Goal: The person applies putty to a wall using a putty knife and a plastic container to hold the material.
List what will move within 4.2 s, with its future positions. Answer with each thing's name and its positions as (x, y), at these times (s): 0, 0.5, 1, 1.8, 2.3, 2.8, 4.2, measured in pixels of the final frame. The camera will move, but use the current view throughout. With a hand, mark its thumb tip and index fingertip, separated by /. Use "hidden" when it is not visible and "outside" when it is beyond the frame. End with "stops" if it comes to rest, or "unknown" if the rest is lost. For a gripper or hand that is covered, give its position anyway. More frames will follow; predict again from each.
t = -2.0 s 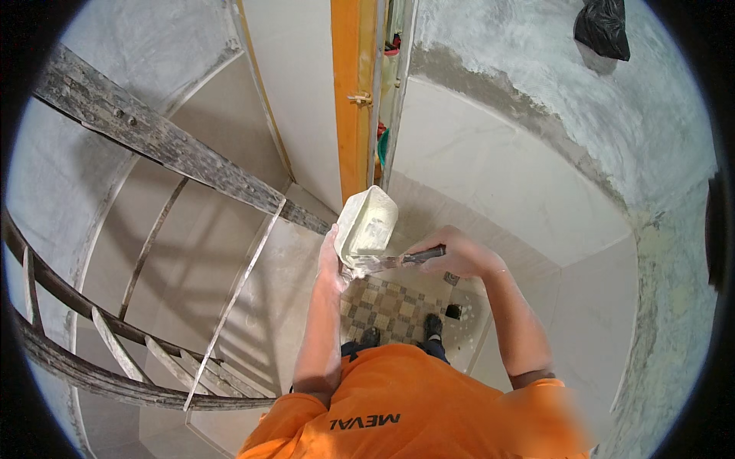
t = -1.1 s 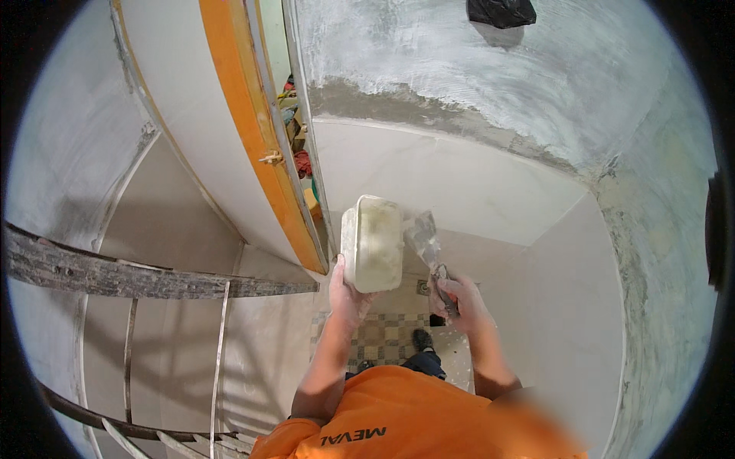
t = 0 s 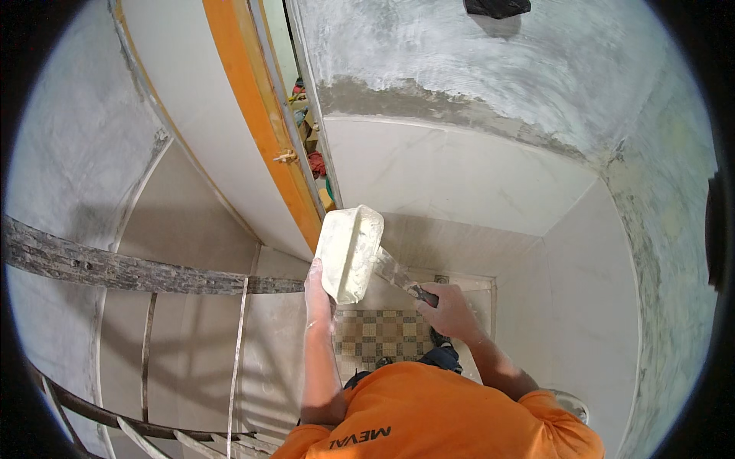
white plastic putty container: (349, 254) (353, 259) (347, 265) (307, 257) (309, 253) (313, 246) (318, 264)
putty knife with black and red handle: (403, 281) (416, 271) (386, 287) (374, 289) (358, 307) (352, 274) (355, 310)
left hand: (314, 258)/(331, 252) (314, 264)/(331, 255) (305, 272)/(325, 259) (279, 284)/(294, 259) (285, 278)/(294, 259) (305, 285)/(312, 266) (288, 280)/(301, 265)
right hand: (418, 302)/(420, 296) (440, 280)/(442, 274) (410, 284)/(422, 289) (396, 308)/(392, 297) (379, 318)/(371, 323) (385, 298)/(376, 273) (386, 321)/(380, 308)

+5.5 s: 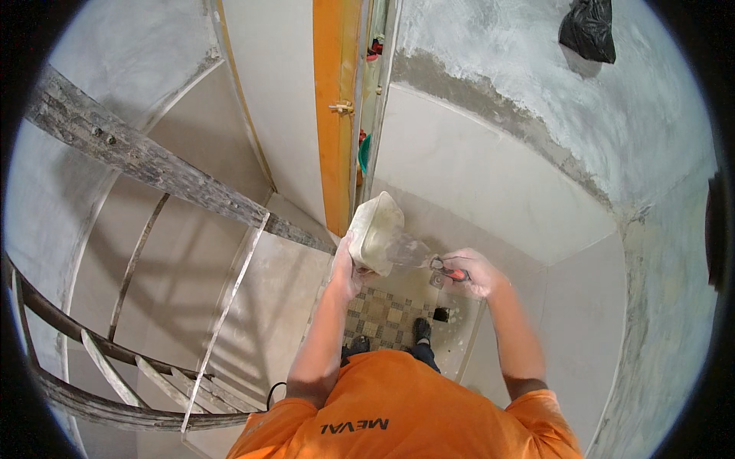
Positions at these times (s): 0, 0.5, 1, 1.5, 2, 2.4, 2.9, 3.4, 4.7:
white plastic putty container: (376, 233) (373, 192) (373, 165) (377, 181) (399, 194) (400, 202) (462, 198) (526, 205) (495, 139)
putty knife with black and red handle: (426, 259) (438, 266) (421, 261) (436, 265) (420, 274) (407, 270) (487, 240) (586, 248) (567, 185)
left hand: (351, 231)/(369, 234) (340, 210)/(366, 201) (333, 182)/(365, 171) (322, 172)/(351, 166) (357, 172)/(376, 178) (361, 188)/(377, 192) (428, 184)/(452, 191) (501, 185)/(517, 196) (480, 125)/(488, 132)
right hand: (447, 262)/(444, 270) (448, 276)/(439, 285) (433, 277)/(424, 288) (459, 272)/(454, 290) (444, 275)/(439, 289) (424, 271)/(413, 289) (495, 258)/(479, 263) (582, 262)/(578, 251) (544, 181)/(551, 188)

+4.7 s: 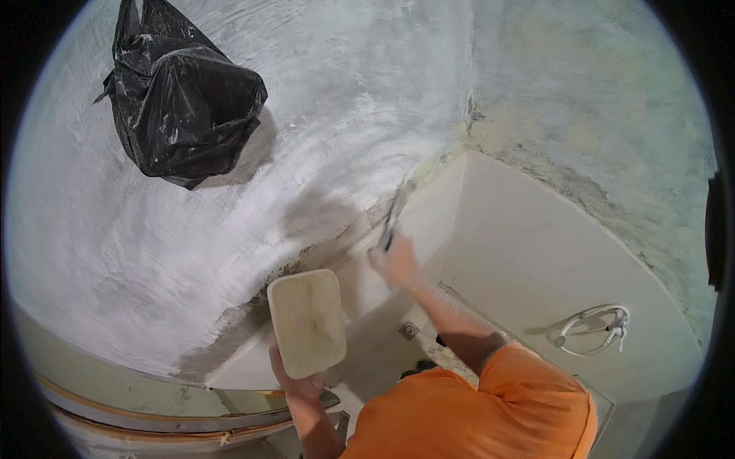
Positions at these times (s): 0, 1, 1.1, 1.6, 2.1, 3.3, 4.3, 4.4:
white plastic putty container: (307, 322) (350, 292) (351, 290) (339, 290) (342, 290) (356, 278) (311, 322) (311, 323)
putty knife with black and red handle: (393, 216) (413, 249) (444, 227) (407, 239) (427, 186) (462, 162) (381, 251) (376, 258)
left hand: (285, 342)/(294, 324) (306, 304)/(325, 290) (308, 302)/(329, 289) (303, 303)/(318, 290) (300, 296)/(319, 283) (320, 290)/(334, 276) (297, 343)/(300, 325) (297, 344)/(299, 326)
right hand: (376, 250)/(387, 238) (420, 278)/(423, 251) (440, 245)/(444, 228) (414, 269)/(418, 248) (412, 207)/(420, 202) (451, 187)/(460, 180) (387, 290)/(394, 258) (386, 299)/(392, 267)

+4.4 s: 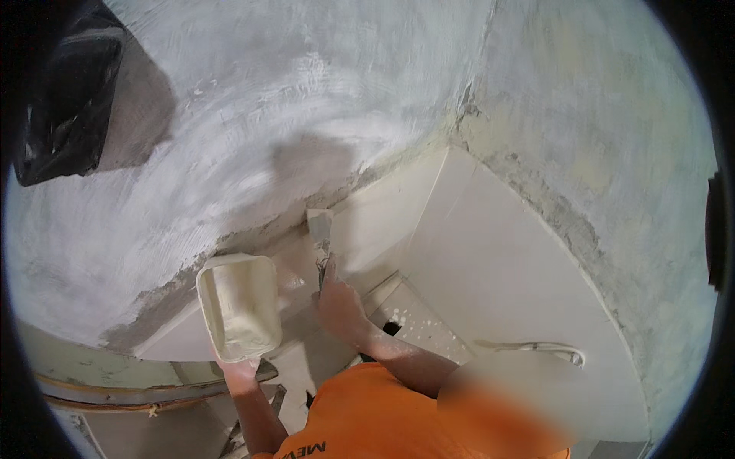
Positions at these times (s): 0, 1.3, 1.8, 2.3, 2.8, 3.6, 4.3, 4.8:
white plastic putty container: (239, 308) (204, 340) (203, 368) (184, 373) (173, 376) (184, 373) (181, 379) (160, 381)
putty knife with black and red handle: (322, 247) (266, 420) (258, 424) (255, 426) (239, 409) (250, 415) (246, 430) (284, 415)
left hand: (220, 329)/(227, 309) (191, 366)/(208, 347) (184, 387)/(202, 367) (172, 395)/(187, 371) (174, 406)/(183, 379) (179, 408)/(193, 378) (178, 408)/(187, 381) (157, 408)/(162, 379)
right hand: (323, 296)/(337, 260) (287, 441)/(277, 422) (275, 441)/(268, 435) (270, 444)/(268, 439) (253, 429)/(249, 414) (259, 433)/(261, 417) (259, 442)/(262, 449) (294, 430)/(295, 427)

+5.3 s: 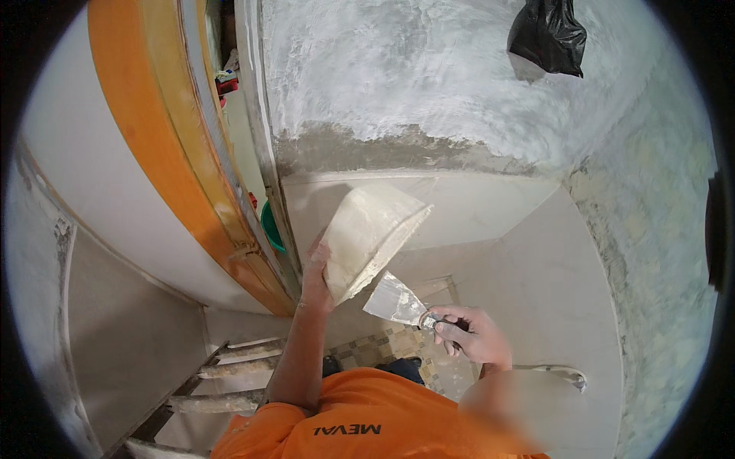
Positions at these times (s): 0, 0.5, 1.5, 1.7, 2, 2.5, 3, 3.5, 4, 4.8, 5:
white plastic putty container: (370, 238) (379, 246) (375, 241) (380, 242) (376, 237) (380, 241) (384, 251) (384, 254) (378, 237) (364, 221) (362, 222)
putty knife with black and red handle: (415, 313) (402, 313) (399, 290) (390, 291) (393, 291) (423, 286) (395, 306) (407, 307) (429, 288) (419, 304) (416, 301)
left hand: (319, 242)/(341, 226) (321, 243)/(347, 233) (327, 241)/(353, 231) (330, 244)/(360, 233) (334, 242)/(360, 232) (338, 244)/(359, 237) (343, 241)/(365, 237) (349, 239)/(368, 243) (340, 239)/(364, 235) (330, 238)/(356, 225) (328, 239)/(354, 224)
right hand: (439, 327)/(430, 316) (425, 319)/(416, 314) (428, 321)/(420, 293) (420, 326)/(406, 295) (425, 327)/(413, 297) (437, 325)/(436, 297) (421, 334)/(407, 304) (437, 325)/(418, 306) (446, 316)/(438, 303) (432, 322)/(426, 311) (430, 322)/(425, 310)

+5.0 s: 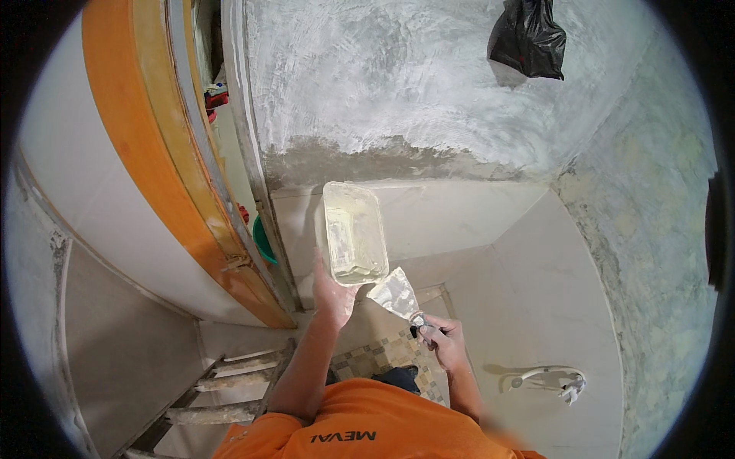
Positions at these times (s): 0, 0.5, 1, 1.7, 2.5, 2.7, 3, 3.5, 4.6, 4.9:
white plastic putty container: (351, 233) (356, 232) (358, 251) (372, 268) (392, 243) (411, 235) (393, 220) (389, 215) (396, 213) (399, 189)
putty knife with black and red handle: (408, 309) (416, 300) (407, 325) (398, 323) (450, 277) (492, 251) (510, 203) (457, 205) (488, 191) (481, 223)
left hand: (319, 250)/(344, 235) (320, 252)/(345, 240) (306, 253)/(333, 240) (330, 251)/(354, 253) (358, 250)/(380, 247) (382, 246)/(397, 241) (365, 232)/(379, 226) (396, 240)/(370, 221) (402, 233)/(374, 215) (398, 213)/(383, 201)
right hand: (422, 329)/(417, 317) (430, 323)/(421, 311) (434, 335)/(425, 323) (424, 325)/(415, 318) (462, 295)/(449, 290) (499, 261)/(484, 265) (507, 212)/(494, 221) (444, 227)/(457, 220) (472, 201)/(476, 202) (474, 233)/(483, 220)

